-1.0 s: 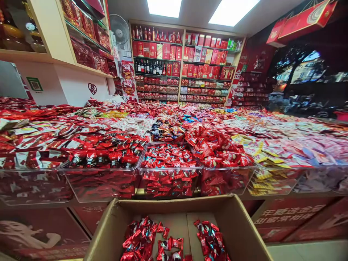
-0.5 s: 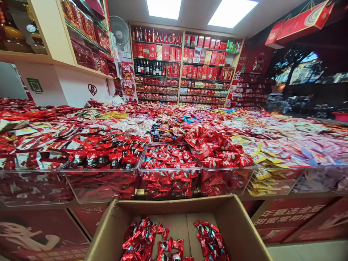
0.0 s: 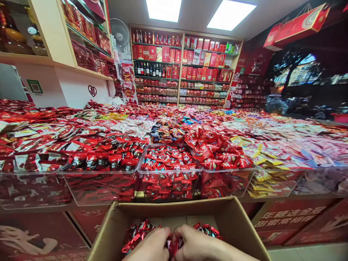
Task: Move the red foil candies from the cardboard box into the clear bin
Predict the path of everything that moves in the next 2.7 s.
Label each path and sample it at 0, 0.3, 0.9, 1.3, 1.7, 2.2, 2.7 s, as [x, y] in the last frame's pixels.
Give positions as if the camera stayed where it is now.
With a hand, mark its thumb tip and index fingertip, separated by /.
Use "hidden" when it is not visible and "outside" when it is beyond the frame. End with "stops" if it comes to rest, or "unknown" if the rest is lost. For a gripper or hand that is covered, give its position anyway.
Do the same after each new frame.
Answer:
red foil candy: hidden [179, 218] [178, 214] [176, 212] [178, 197] hidden hidden
red foil candy: hidden [170, 218] [165, 210] [160, 209] [164, 222] [165, 212] [172, 211]
left hand: [169, 251]/[173, 250] [173, 227]/[178, 223] [175, 210]/[174, 216] [170, 207]/[170, 211] [167, 205]/[173, 207] [166, 205]/[169, 203] [171, 211]/[173, 198]
right hand: [170, 257]/[171, 252] [173, 232]/[177, 231] [178, 223]/[175, 218] [180, 228]/[178, 203] [188, 205]/[179, 196] [162, 164]/[170, 171] [174, 217]/[171, 201]

